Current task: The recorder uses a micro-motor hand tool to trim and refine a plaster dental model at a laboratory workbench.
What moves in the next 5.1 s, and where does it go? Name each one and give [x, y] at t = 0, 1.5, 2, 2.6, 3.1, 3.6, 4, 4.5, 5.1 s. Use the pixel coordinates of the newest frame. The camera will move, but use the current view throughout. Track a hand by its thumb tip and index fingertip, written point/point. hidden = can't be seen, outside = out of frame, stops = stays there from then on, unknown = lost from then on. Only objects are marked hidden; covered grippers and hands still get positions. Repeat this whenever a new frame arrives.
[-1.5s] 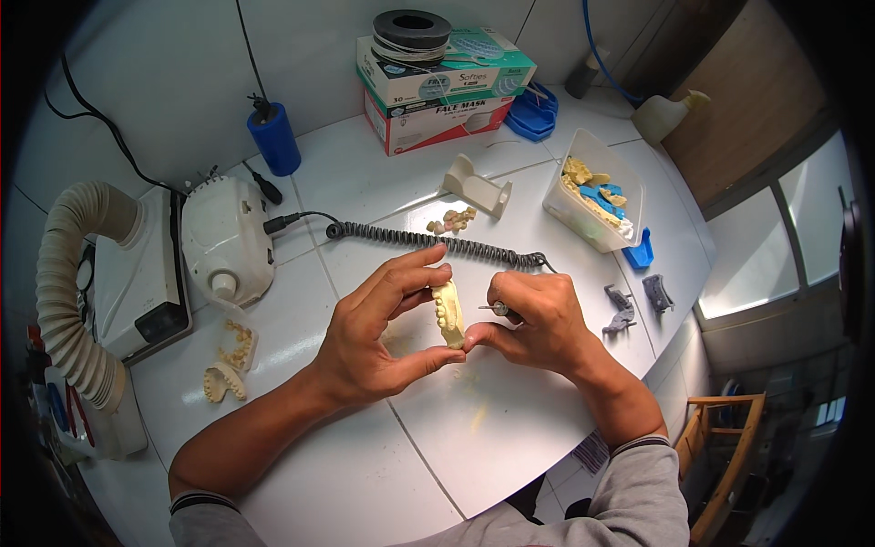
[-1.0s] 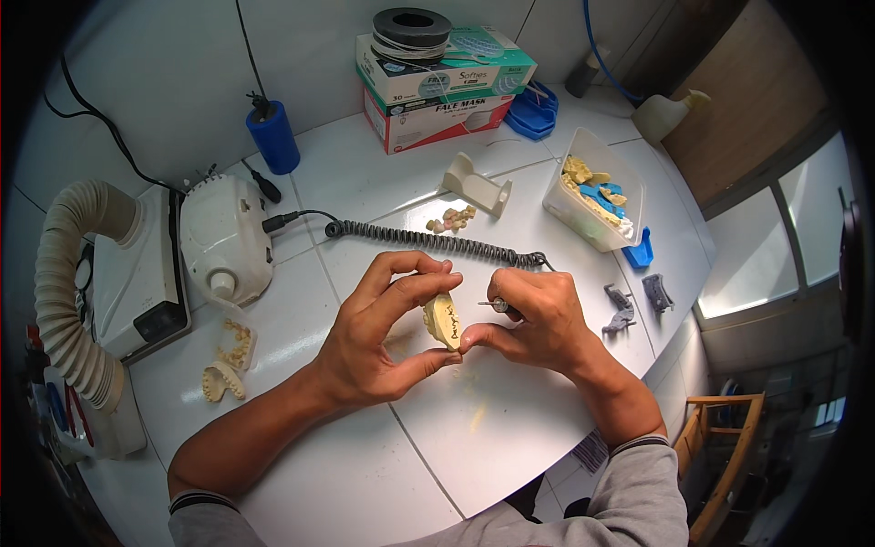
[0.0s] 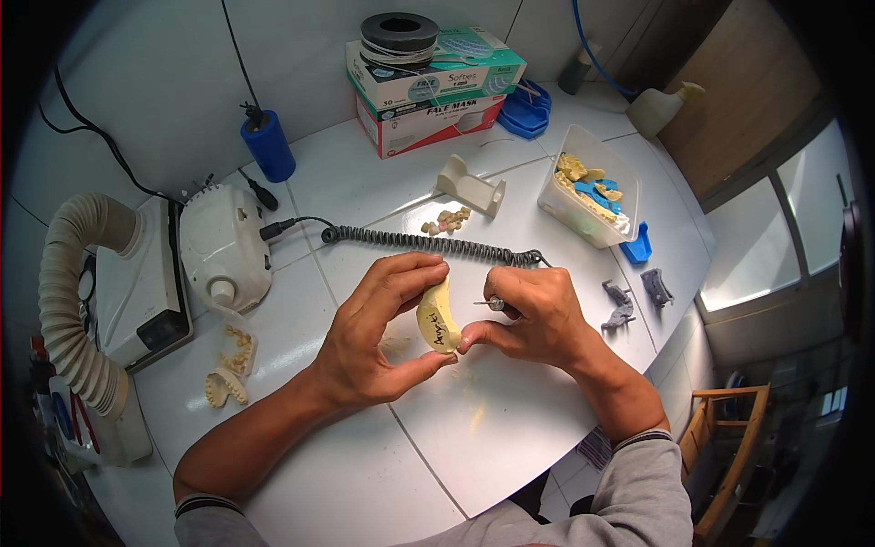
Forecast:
left hand: [443, 359]/[447, 269] [442, 365]/[448, 287] [440, 364]/[448, 292] stops
right hand: [453, 346]/[499, 306] [450, 362]/[493, 307] stops

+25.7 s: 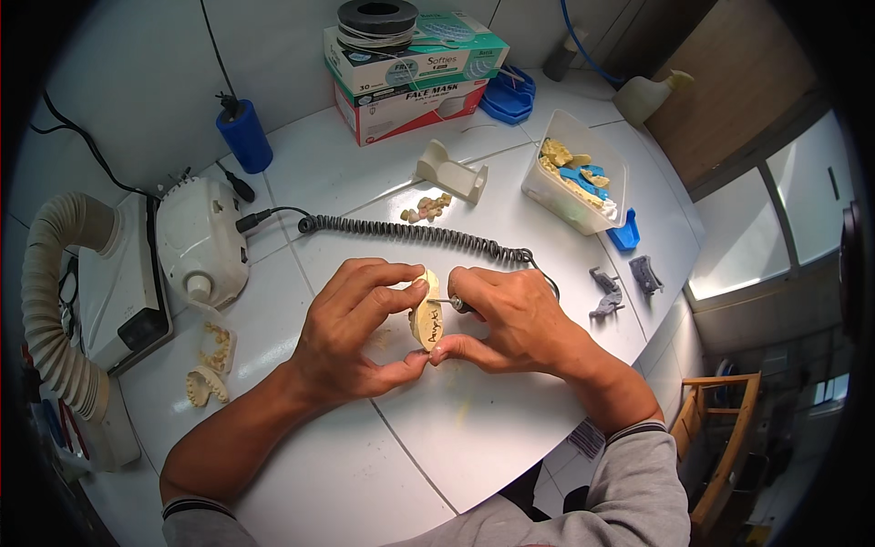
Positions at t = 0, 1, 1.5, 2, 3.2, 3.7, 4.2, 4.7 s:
micro-motor handpiece with coiled cord: [466, 304] [465, 311] [464, 313] [461, 317] [461, 318] [468, 306] [460, 322] [463, 315]
right hand: [430, 356]/[466, 301] [426, 366]/[464, 308] [427, 370]/[466, 312] [425, 374]/[466, 316] [425, 372]/[467, 313] [431, 365]/[471, 308] [425, 377]/[465, 316] [425, 375]/[466, 315]

